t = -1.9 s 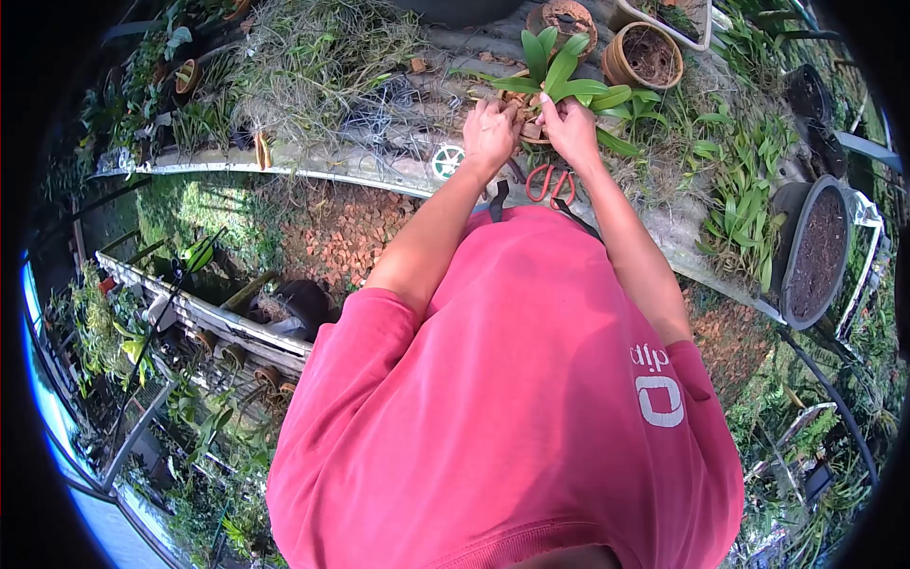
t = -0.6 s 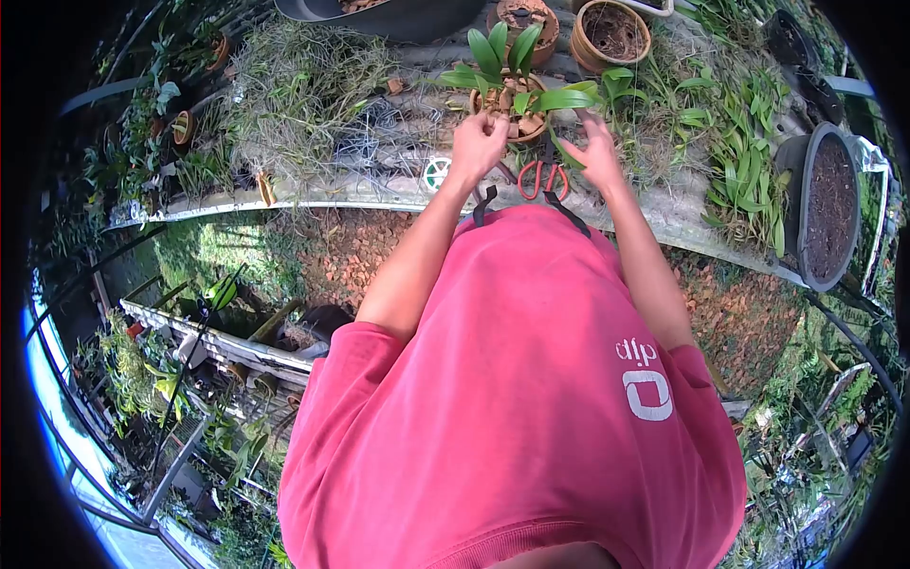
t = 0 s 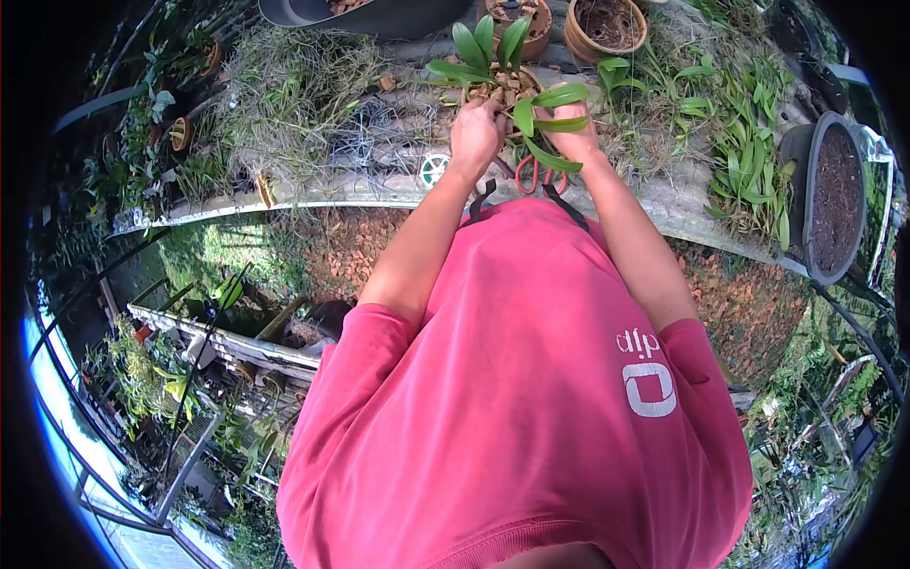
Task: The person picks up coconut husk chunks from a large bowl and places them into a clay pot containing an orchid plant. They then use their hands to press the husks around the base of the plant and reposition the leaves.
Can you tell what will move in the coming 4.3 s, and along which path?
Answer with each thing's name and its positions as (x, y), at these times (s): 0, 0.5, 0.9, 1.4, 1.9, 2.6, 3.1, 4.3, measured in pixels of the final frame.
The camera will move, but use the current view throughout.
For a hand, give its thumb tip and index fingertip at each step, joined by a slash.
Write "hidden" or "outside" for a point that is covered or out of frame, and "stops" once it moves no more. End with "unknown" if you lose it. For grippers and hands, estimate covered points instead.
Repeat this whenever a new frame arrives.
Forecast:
right hand: (536, 107)/(547, 99) (536, 108)/(539, 98) (540, 115)/(538, 105) (531, 114)/(528, 99) (539, 113)/(533, 105) (534, 116)/(523, 103) (525, 113)/(516, 95) (533, 114)/(523, 100)

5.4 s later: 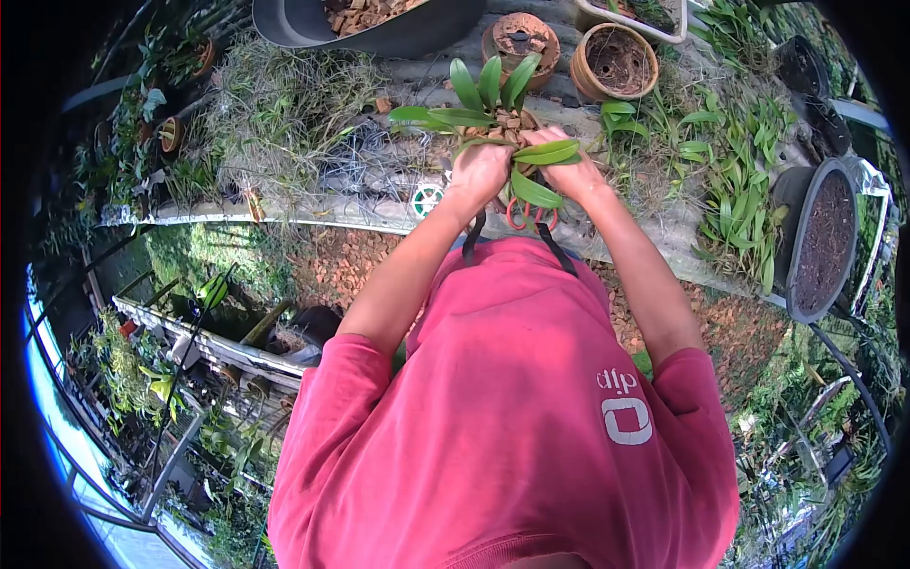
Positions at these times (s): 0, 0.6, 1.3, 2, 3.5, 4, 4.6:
right hand: (535, 153)/(525, 141) (531, 159)/(535, 138) (528, 160)/(531, 146) (527, 162)/(527, 149) (526, 157)/(529, 145) (520, 154)/(526, 144) (544, 165)/(550, 154)

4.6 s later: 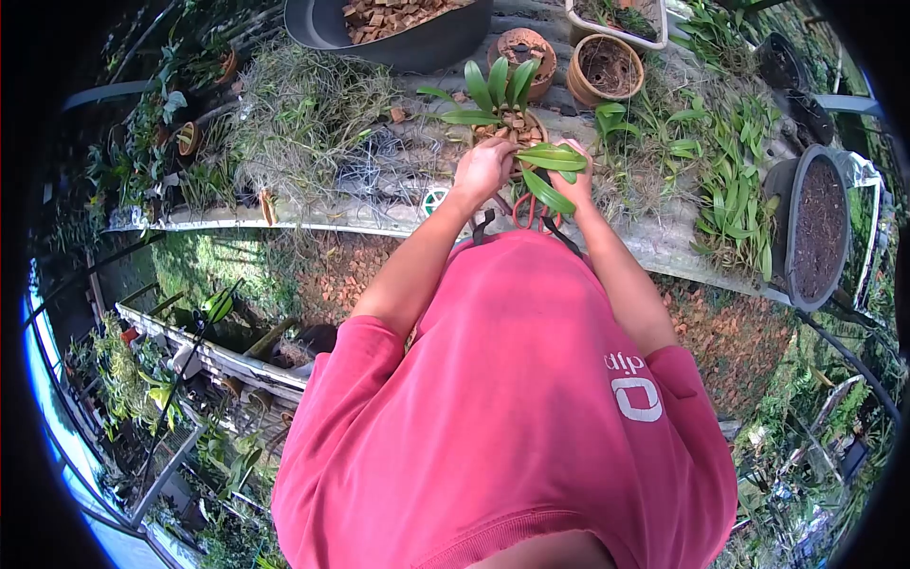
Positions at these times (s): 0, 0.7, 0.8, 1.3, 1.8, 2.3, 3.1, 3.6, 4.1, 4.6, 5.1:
left hand: (510, 157)/(515, 148) (501, 151)/(498, 142) (501, 151)/(498, 142) (498, 139)/(494, 134) (511, 133)/(505, 114) (521, 133)/(527, 126) (517, 134)/(524, 128) (513, 174)/(525, 141) (527, 167)/(520, 137) (531, 162)/(528, 136) (526, 164)/(521, 149)
right hand: (546, 161)/(551, 150) (547, 165)/(548, 149) (543, 164)/(546, 150) (550, 169)/(557, 141) (534, 165)/(539, 143) (529, 179)/(527, 145) (534, 166)/(532, 151) (534, 171)/(522, 155) (539, 146)/(536, 134) (529, 133)/(529, 127) (533, 138)/(531, 130)

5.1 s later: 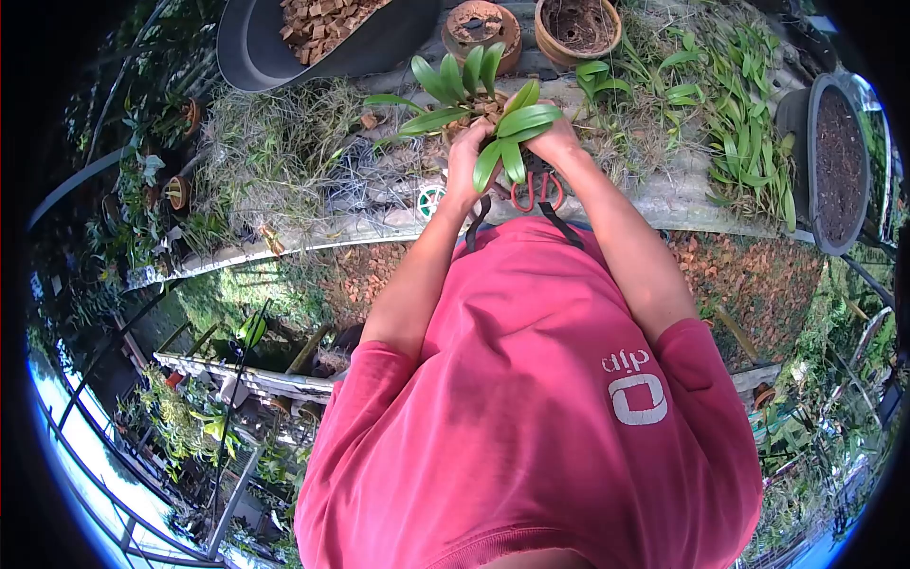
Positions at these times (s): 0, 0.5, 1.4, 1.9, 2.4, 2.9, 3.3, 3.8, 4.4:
left hand: (508, 151)/(499, 136) (505, 140)/(501, 130) (501, 141)/(498, 127) (486, 140)/(480, 131) (478, 136)/(472, 131) (475, 142)/(472, 133) (482, 152)/(476, 129) (480, 141)/(475, 130) (475, 146)/(477, 127)
right hand: (509, 122)/(507, 112) (533, 133)/(537, 128) (529, 141)/(528, 128) (527, 149)/(514, 136) (529, 144)/(520, 137) (527, 149)/(517, 134) (524, 142)/(507, 127) (507, 142)/(503, 127) (504, 148)/(504, 133)

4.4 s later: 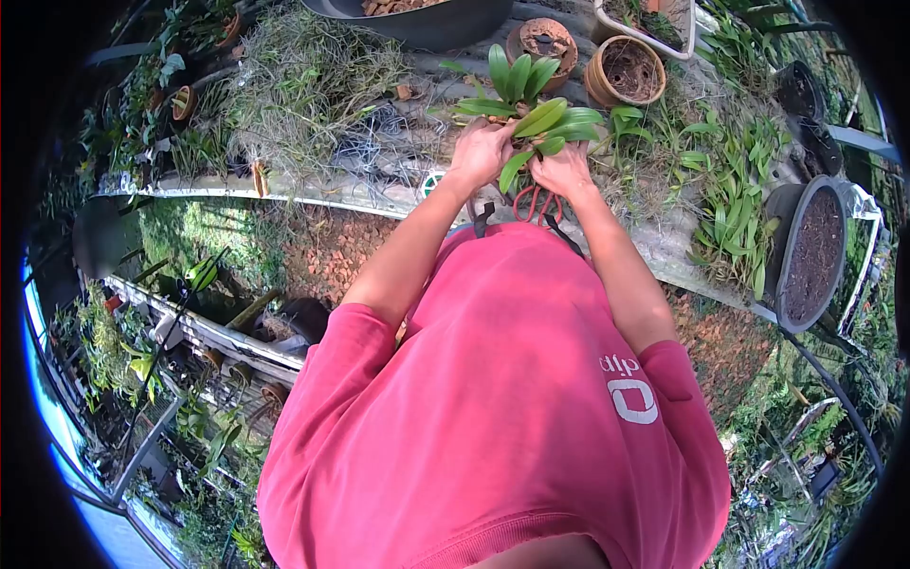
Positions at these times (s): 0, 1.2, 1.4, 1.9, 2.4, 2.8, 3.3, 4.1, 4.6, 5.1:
green-leaved orchid plant: (529, 122) (535, 120) (537, 122) (526, 124) (523, 117) (525, 123) (526, 123) (525, 136) (522, 136) (519, 147)
left hand: (509, 143)/(516, 127) (508, 140)/(510, 131) (506, 141)/(507, 131) (504, 143)/(503, 133) (501, 142)/(501, 132) (502, 143)/(501, 134) (498, 147)/(503, 135) (505, 148)/(506, 136) (507, 164)/(504, 147) (499, 157)/(498, 147)
right hand: (531, 155)/(534, 143) (541, 163)/(550, 145) (567, 172)/(569, 153) (514, 173)/(512, 156) (516, 172)/(515, 156) (518, 169)/(517, 153) (533, 175)/(532, 152) (533, 175)/(513, 156) (526, 163)/(516, 150) (525, 155)/(523, 151)

